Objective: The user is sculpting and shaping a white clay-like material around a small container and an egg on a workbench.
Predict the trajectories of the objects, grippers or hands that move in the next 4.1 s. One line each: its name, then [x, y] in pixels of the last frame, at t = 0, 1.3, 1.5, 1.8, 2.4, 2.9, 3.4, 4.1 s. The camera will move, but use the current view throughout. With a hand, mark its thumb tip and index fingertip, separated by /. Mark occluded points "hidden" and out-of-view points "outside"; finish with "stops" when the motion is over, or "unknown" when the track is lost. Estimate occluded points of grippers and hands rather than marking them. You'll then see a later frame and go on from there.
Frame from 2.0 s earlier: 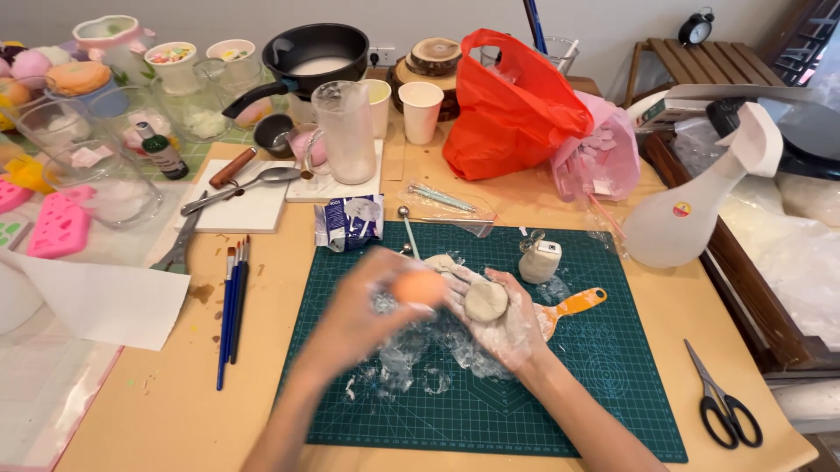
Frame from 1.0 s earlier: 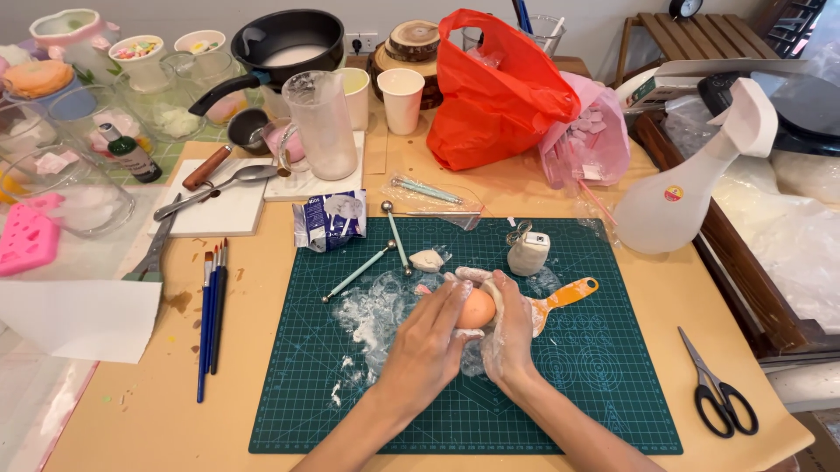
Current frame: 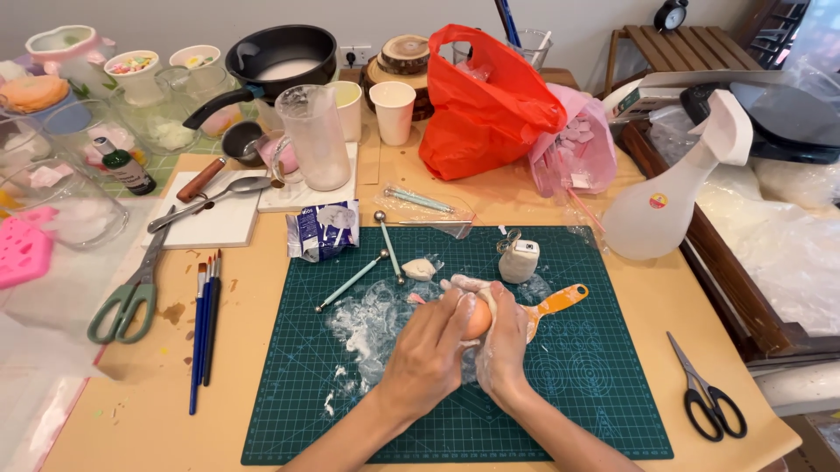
brown egg: [472, 317] [470, 319] [471, 320] [468, 319] [461, 309] [450, 302] [466, 316] [462, 301]
round piece of white clay: [492, 312] [485, 308] [485, 311] [485, 312] [481, 304] [472, 294] [482, 310] [488, 300]
left hand: [456, 342]/[469, 298] [457, 349]/[466, 299] [458, 345]/[470, 297] [458, 343]/[466, 299] [456, 333]/[458, 286] [451, 331]/[446, 280] [453, 342]/[464, 293] [465, 328]/[463, 276]
right hand: [499, 285]/[463, 284] [485, 264]/[448, 283] [482, 270]/[454, 284] [475, 278]/[455, 288] [477, 266]/[456, 271] [475, 259]/[432, 273] [468, 270]/[452, 284] [507, 249]/[445, 252]

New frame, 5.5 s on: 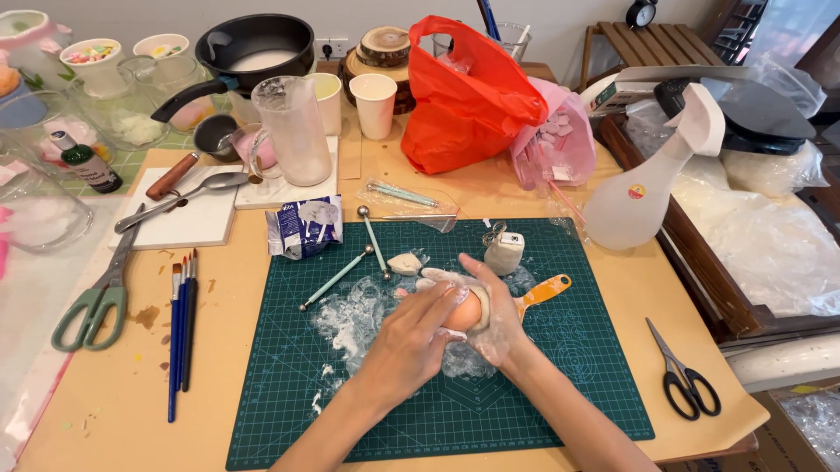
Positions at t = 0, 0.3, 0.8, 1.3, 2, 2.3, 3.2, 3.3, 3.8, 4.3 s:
brown egg: [462, 309] [461, 306] [451, 306] [445, 304] [421, 280] [440, 290] [463, 299] [457, 300] [437, 297] [441, 299]
round piece of white clay: [482, 305] [479, 305] [474, 300] [466, 299] [448, 271] [461, 282] [483, 290] [478, 296] [457, 286] [460, 294]
left hand: [446, 336]/[453, 289] [448, 324]/[460, 293] [451, 330]/[450, 282] [446, 326]/[443, 283] [439, 298]/[420, 257] [432, 313]/[440, 271] [450, 326]/[444, 279] [441, 324]/[444, 284] [448, 322]/[433, 275] [454, 327]/[436, 281]
right hand: [469, 255]/[427, 274] [462, 262]/[434, 264] [473, 260]/[421, 267] [469, 256]/[430, 263] [449, 274]/[437, 242] [479, 252]/[435, 241] [484, 252]/[448, 260] [469, 257]/[447, 262] [476, 256]/[434, 262] [455, 265]/[435, 284]

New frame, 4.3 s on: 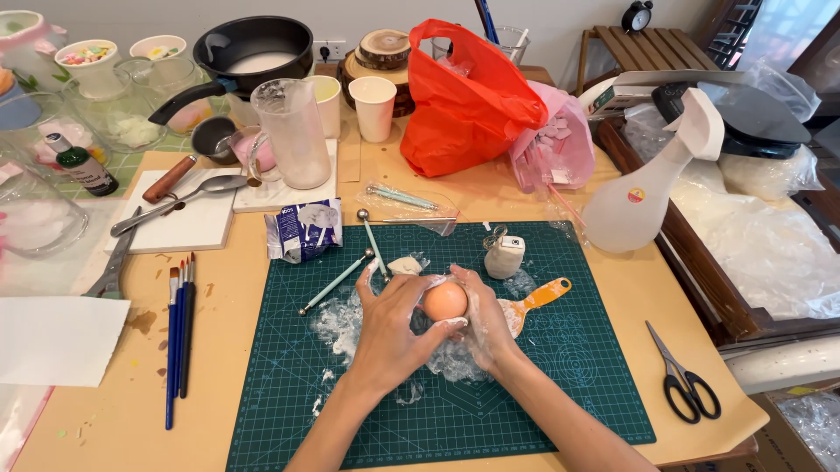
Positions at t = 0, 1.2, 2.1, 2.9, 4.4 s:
brown egg: [445, 302] [403, 271] [464, 304] [449, 292] [464, 307]
round piece of white clay: [463, 296] [455, 289] [478, 289] [473, 298] [483, 301]
left hand: [458, 330]/[440, 283] [412, 293]/[397, 253] [453, 330]/[456, 284] [455, 318]/[443, 269] [449, 334]/[458, 287]
right hand: [459, 267]/[438, 286] [468, 259]/[433, 264] [484, 266]/[464, 273] [476, 265]/[461, 264] [490, 265]/[448, 275]

